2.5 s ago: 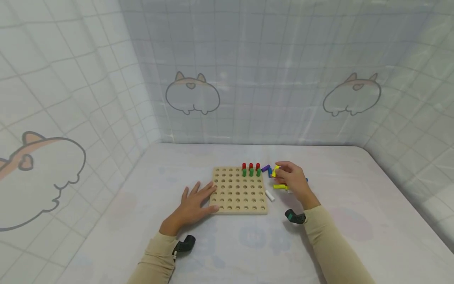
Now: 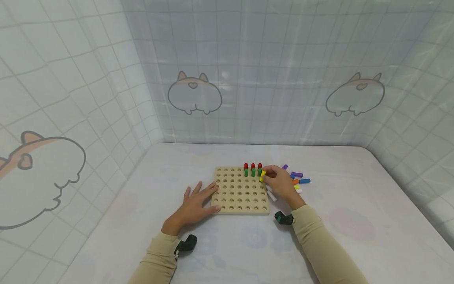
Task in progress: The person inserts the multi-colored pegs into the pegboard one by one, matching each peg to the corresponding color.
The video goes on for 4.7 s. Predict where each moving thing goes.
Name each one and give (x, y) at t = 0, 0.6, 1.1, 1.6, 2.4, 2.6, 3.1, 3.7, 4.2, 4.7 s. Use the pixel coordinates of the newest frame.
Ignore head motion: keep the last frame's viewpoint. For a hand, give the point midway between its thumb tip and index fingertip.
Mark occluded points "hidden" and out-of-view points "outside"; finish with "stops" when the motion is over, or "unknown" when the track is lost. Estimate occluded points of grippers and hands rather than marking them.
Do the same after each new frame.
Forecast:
white peg: (299, 191) (299, 191) (299, 191) (299, 191) (299, 191) (299, 191) (295, 191) (297, 192) (296, 185) (294, 177)
right hand: (257, 174) (256, 177) (260, 174) (279, 172) (295, 181) (295, 186) (293, 192) (293, 194) (292, 188) (289, 176)

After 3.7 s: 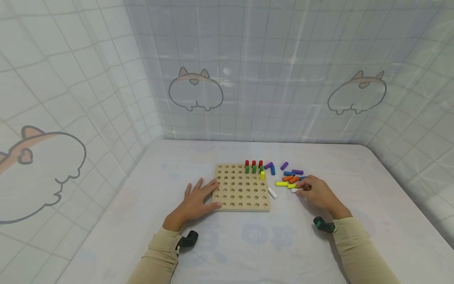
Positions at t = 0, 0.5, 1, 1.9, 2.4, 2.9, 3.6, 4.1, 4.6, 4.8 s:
white peg: (296, 190) (295, 184) (294, 175) (277, 176) (270, 175) (268, 178) (265, 179) (265, 180) stops
right hand: (292, 192) (291, 186) (289, 174) (271, 174) (265, 173) (263, 177) (260, 178) (259, 180) stops

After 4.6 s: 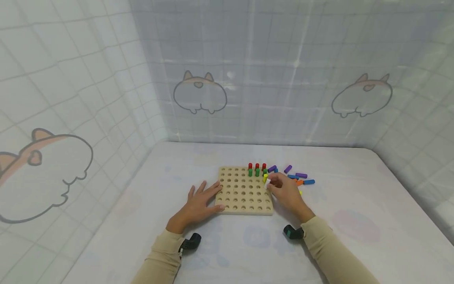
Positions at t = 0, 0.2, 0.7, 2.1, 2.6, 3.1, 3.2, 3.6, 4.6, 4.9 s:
white peg: (277, 195) (277, 195) (277, 195) (276, 195) (277, 189) (277, 182) (276, 181) (276, 177) (268, 174) (266, 175)
right hand: (262, 183) (261, 184) (272, 182) (268, 197) (270, 190) (271, 181) (271, 179) (271, 174) (262, 171) (261, 173)

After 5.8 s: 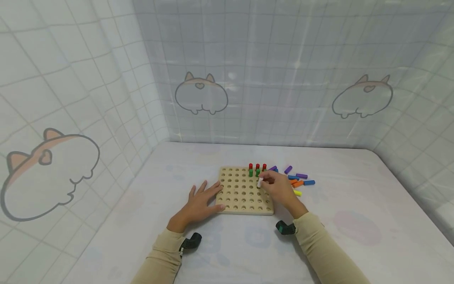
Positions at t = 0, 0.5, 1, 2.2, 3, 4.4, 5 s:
yellow peg: (298, 193) (298, 193) (298, 193) (298, 193) (298, 193) (295, 184) (297, 184)
right hand: (254, 181) (254, 182) (254, 183) (287, 178) (293, 187) (290, 186) (291, 181)

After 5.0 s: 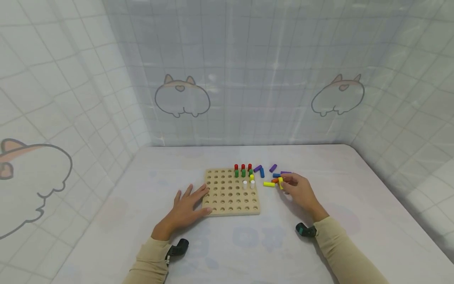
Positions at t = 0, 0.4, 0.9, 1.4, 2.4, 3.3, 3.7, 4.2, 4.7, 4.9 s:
yellow peg: (281, 183) (280, 179) (272, 175) (266, 172) (257, 169) (247, 170) (246, 173) (245, 176) stops
right hand: (275, 180) (274, 176) (267, 173) (261, 170) (252, 166) (241, 168) (239, 172) (238, 175) stops

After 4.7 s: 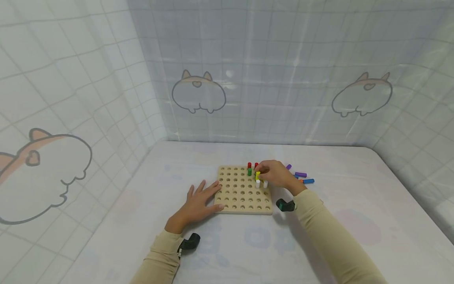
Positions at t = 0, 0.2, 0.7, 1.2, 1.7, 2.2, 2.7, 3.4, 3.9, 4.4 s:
right hand: (251, 176) (251, 176) (251, 177) (253, 174) (265, 170) (275, 176) (280, 181) (276, 187) (274, 189) (274, 182)

